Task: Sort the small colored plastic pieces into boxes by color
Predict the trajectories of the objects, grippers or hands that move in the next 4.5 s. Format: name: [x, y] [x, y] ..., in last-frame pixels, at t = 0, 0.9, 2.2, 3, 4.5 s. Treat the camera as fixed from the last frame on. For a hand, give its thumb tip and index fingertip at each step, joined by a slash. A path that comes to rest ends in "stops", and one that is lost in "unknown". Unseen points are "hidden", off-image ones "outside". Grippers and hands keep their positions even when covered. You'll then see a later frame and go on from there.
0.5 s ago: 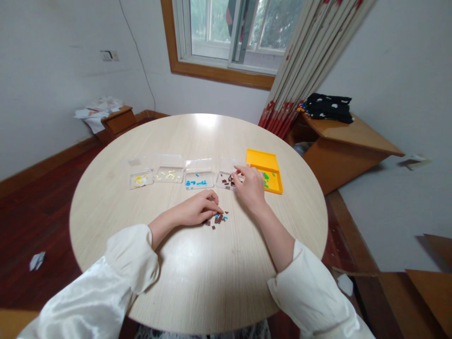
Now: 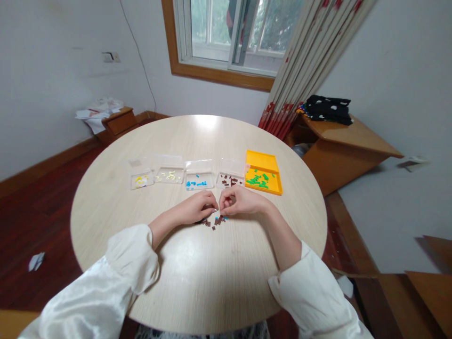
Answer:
bunch of small brown plastic pieces: [217, 211] [215, 194] [212, 191] [213, 200] [214, 192]
small brown square plastic piece: hidden [219, 194] [220, 184] [220, 184] [216, 195]
left hand: [216, 210]/[219, 214] [211, 196]/[217, 197] [212, 192]/[212, 192] [212, 202]/[215, 202] [214, 193]/[213, 193]
right hand: [221, 214]/[221, 213] [218, 194]/[218, 200] [221, 185]/[224, 190] [221, 183]/[219, 187] [210, 195]/[216, 194]

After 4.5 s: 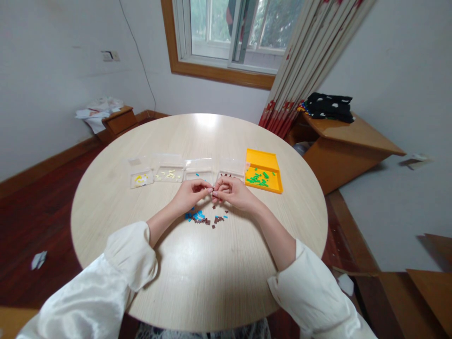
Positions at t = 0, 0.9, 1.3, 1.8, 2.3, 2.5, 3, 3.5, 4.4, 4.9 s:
small brown square plastic piece: [215, 194] [214, 207] stops
small brown plastic piece: [221, 218] [219, 218] [219, 214] [217, 193] [215, 191] hidden hidden hidden hidden hidden
right hand: [209, 194]/[215, 193] [222, 223]/[220, 219] [222, 216]/[220, 216] [219, 195]/[218, 199] [216, 194]/[215, 197] [215, 194]/[215, 197] [215, 195]/[215, 198] [214, 194]/[215, 198] [219, 204]/[221, 205] [223, 214]/[221, 217]

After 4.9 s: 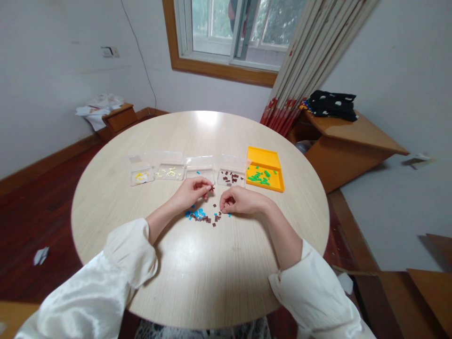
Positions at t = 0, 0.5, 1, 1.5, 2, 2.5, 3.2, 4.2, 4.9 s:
small brown plastic piece: [220, 213] [218, 212] [220, 187] [217, 189] hidden hidden hidden hidden hidden
right hand: [224, 212]/[222, 215] [220, 214]/[219, 215] [219, 187]/[219, 188] [217, 189]/[215, 187] [217, 190]/[214, 193] [214, 193]/[215, 194] [215, 194]/[215, 194] [216, 194]/[212, 195] [219, 189]/[217, 189]

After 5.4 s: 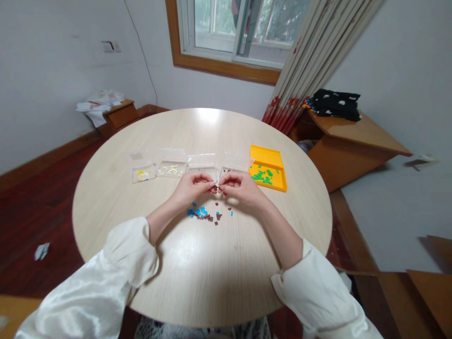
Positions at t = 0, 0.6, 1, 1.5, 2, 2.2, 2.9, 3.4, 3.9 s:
bunch of small brown plastic pieces: [217, 186] [217, 185] [216, 185] [215, 184] [214, 182] [213, 181] [212, 179] stops

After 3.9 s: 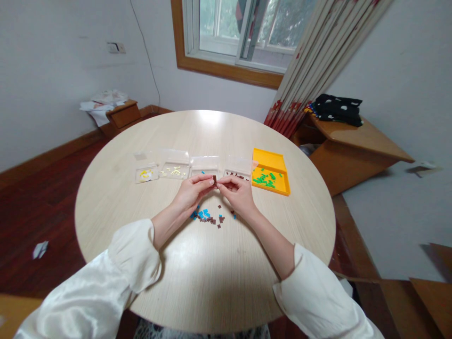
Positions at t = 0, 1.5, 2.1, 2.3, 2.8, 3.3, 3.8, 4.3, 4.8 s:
left hand: [217, 182]/[212, 178] [218, 185]/[214, 176] [224, 187]/[222, 188] [223, 186]/[220, 188] [218, 182]/[218, 183] [219, 182]/[217, 185] [214, 176]/[217, 181] [218, 185]/[219, 180] [213, 180]/[213, 179]
right hand: [217, 185]/[216, 185] [216, 184]/[216, 180] [222, 177]/[221, 179] [220, 179]/[220, 181] [219, 180]/[220, 181] [217, 182]/[218, 184] [218, 180]/[218, 182] [216, 182]/[217, 184] [227, 204]/[231, 204]

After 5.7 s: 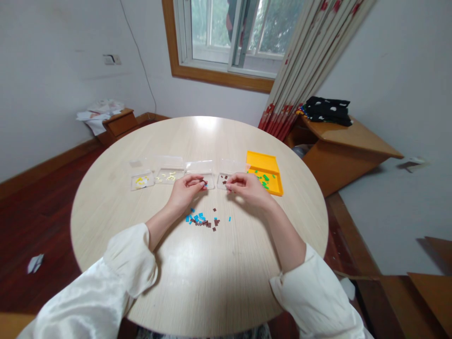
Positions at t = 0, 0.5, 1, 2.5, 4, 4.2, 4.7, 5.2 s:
bunch of small brown plastic pieces: [203, 182] [203, 181] [202, 181] [210, 186] [235, 176] hidden hidden hidden
small brown plastic piece: [227, 186] [239, 172] [239, 172] hidden hidden hidden hidden hidden
left hand: [207, 183]/[203, 179] [205, 181]/[202, 178] [203, 181]/[202, 176] [210, 188]/[208, 183] [201, 180]/[204, 178] [201, 179]/[203, 178] [201, 177]/[203, 178] [197, 172]/[196, 181]
right hand: [225, 187]/[226, 187] [237, 169]/[238, 171] [237, 170]/[238, 171] [213, 191]/[208, 192] [236, 174]/[232, 172] [236, 174]/[233, 173] [238, 173]/[233, 171] [215, 211]/[211, 211]

